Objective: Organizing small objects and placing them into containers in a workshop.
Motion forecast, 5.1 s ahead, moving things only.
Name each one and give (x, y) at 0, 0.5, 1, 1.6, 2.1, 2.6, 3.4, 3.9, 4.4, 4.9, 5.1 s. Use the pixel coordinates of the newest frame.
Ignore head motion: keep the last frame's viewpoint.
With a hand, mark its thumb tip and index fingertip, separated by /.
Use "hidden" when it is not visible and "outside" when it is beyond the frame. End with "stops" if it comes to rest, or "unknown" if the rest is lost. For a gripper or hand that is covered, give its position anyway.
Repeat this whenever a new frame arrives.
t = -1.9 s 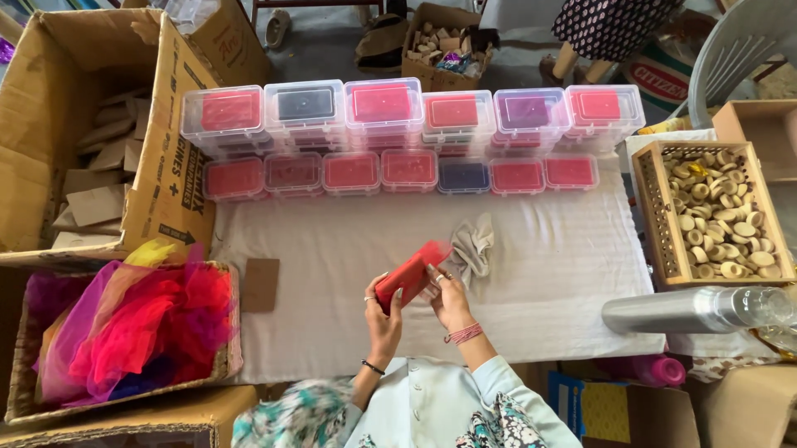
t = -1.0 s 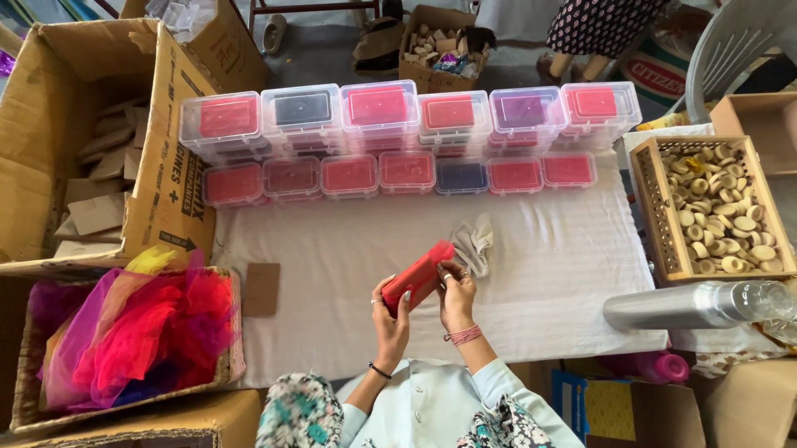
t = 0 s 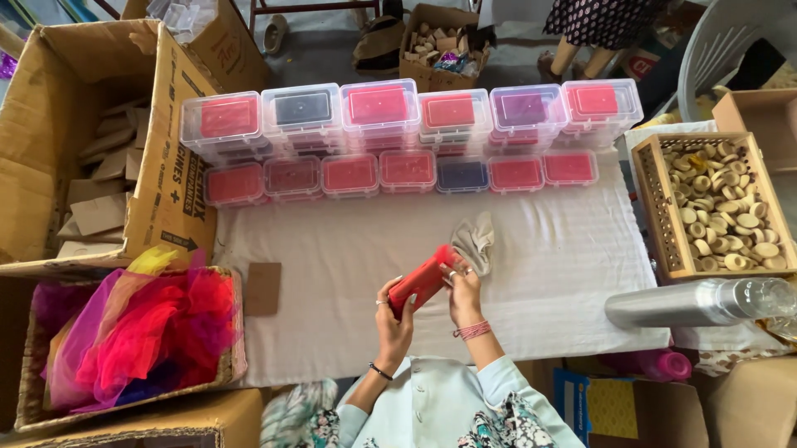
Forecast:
red mesh-wrapped pad: (418, 283) (415, 285) (416, 291) (404, 295) (401, 293) (404, 293) (408, 282) (395, 281) stops
left hand: (411, 296)/(399, 279) (402, 291)/(394, 276) (402, 292)/(396, 279) (386, 291)/(389, 285) (384, 287)/(388, 284) (385, 287)/(388, 283) (405, 286)/(392, 275) (396, 285)/(381, 280) (384, 287)/(373, 281) (385, 292)/(360, 283) (399, 319)/(381, 288)
right hand: (448, 267)/(455, 253) (453, 270)/(452, 263) (458, 283)/(447, 275) (450, 288)/(439, 285) (437, 287)/(434, 285) (445, 284)/(436, 276) (437, 273)/(441, 265) (419, 290)/(409, 270) (398, 313)/(390, 280) (404, 302)/(396, 279) (400, 303)/(392, 281)

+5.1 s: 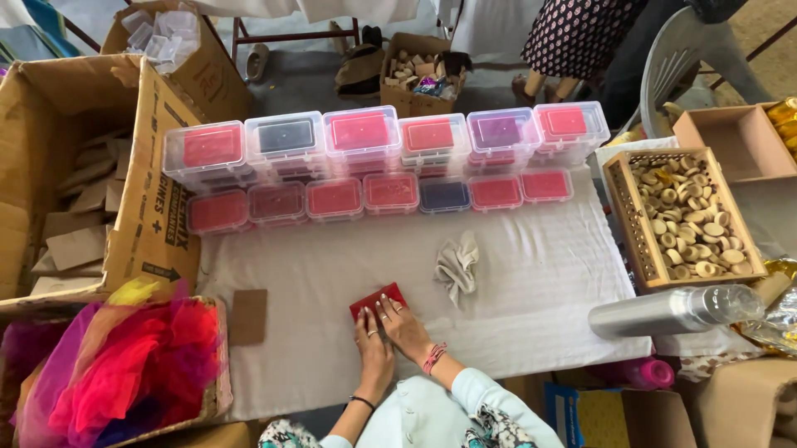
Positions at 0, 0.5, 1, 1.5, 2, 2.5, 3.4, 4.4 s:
left hand: (386, 339)/(367, 309) (369, 328)/(373, 303) (371, 328)/(370, 293) (359, 307)/(361, 286) (375, 337)/(374, 305) (381, 304)/(371, 268) (370, 288)/(361, 267) (374, 303)/(354, 289)
right hand: (387, 323)/(378, 301) (388, 323)/(380, 303) (389, 319)/(380, 300) (390, 319)/(380, 301) (392, 319)/(382, 302) (386, 305)/(384, 292) (385, 272)/(392, 250) (400, 287)/(400, 283)

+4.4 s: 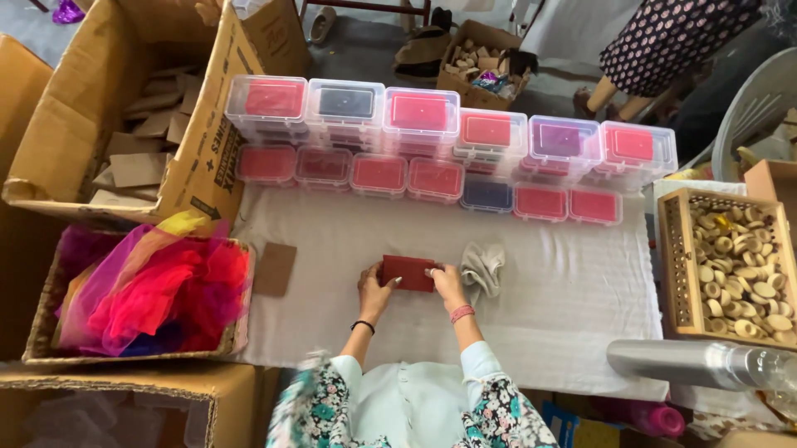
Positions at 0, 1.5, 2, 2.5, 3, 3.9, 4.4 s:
red mesh-wrapped pad: (408, 274) (388, 264) stops
white wiping cloth: (482, 269) (482, 269) (482, 269) (482, 249) (401, 258) (437, 267) (454, 270)
clear hinged plastic box: hidden outside (265, 308) (406, 263) (414, 255) (414, 271) (431, 270)
left hand: (399, 278)/(382, 261) outside (229, 310)/(240, 286) (371, 248)/(398, 251) (381, 252)/(406, 249) (379, 254)/(401, 255) (386, 261)/(414, 264)
right hand: (427, 269)/(427, 265) (437, 315)/(459, 297) (467, 288)/(473, 273) (492, 259)/(492, 247) (399, 292)/(397, 284) (447, 265)/(439, 253) (477, 272)/(469, 251)

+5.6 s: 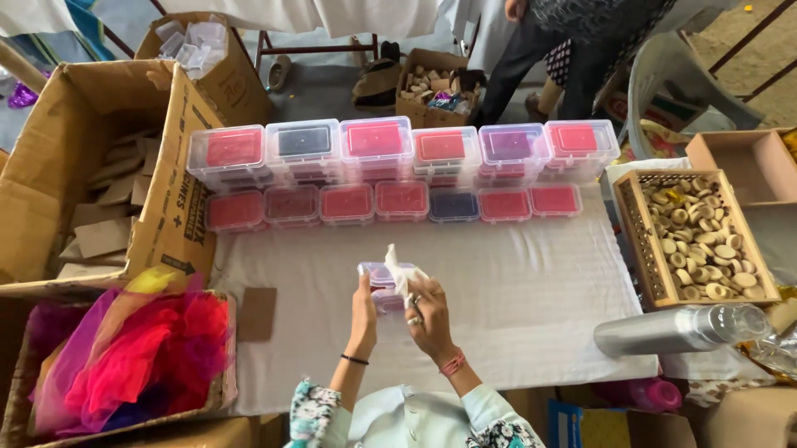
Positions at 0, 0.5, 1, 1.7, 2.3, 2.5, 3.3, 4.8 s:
white wiping cloth: (401, 273) (400, 270) (393, 270) (413, 281) (385, 298) (426, 274) (400, 255) (444, 255)
clear hinged plastic box: (384, 286) (370, 277) (366, 272) (390, 284) (391, 282) (389, 292) (406, 284) (329, 263)
left hand: (364, 273)/(388, 278) (360, 278)/(389, 275) (358, 282)/(383, 267) (357, 290)/(377, 278) (361, 284)/(373, 273) (363, 286)/(377, 276) (383, 287)/(395, 296) (301, 276)/(311, 261)
right hand: (411, 304)/(404, 281) (395, 312)/(389, 287) (395, 306)/(396, 275) (433, 265)/(423, 254) (400, 300)/(398, 300) (437, 273)/(448, 266) (414, 292)/(396, 274) (449, 278)/(444, 269)

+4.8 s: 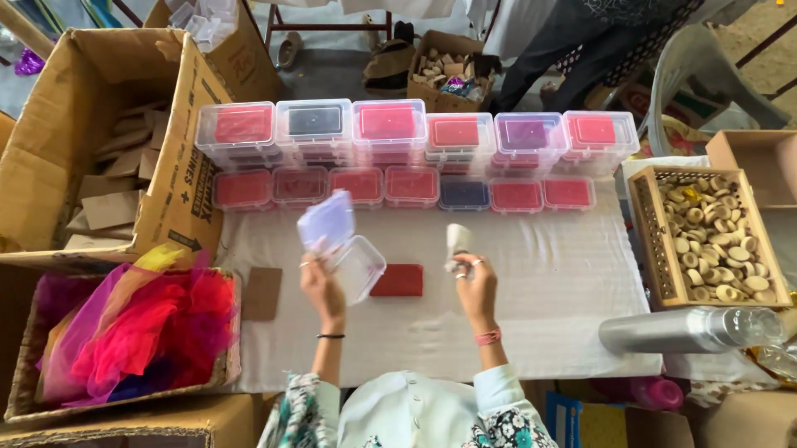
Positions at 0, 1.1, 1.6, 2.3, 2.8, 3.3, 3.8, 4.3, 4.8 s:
red mesh-wrapped pad: (397, 280) (399, 292) (403, 292) (419, 284) (420, 281) (418, 283) (445, 260) (407, 292) (400, 297)
white wiping cloth: (457, 244) (485, 267) stops
clear hinged plastic box: (340, 246) (384, 285) (388, 283) (382, 275) (383, 274) (379, 273) (366, 274) (390, 271) (389, 280)
left hand: (312, 257)/(322, 244) (354, 285)/(377, 277) (360, 280)/(382, 276) (364, 272)/(385, 264) (365, 269)/(388, 261) (363, 270)/(384, 260) (338, 276)/(356, 267) (376, 278)/(384, 276) (372, 286)/(382, 274)
right hand: (461, 267)/(455, 258) (407, 284)/(407, 278) (417, 283)/(409, 277) (420, 287)/(415, 268) (422, 286)/(416, 262) (422, 283)/(412, 268) (456, 268)/(449, 255) (415, 297)/(414, 277) (422, 287)/(413, 271)

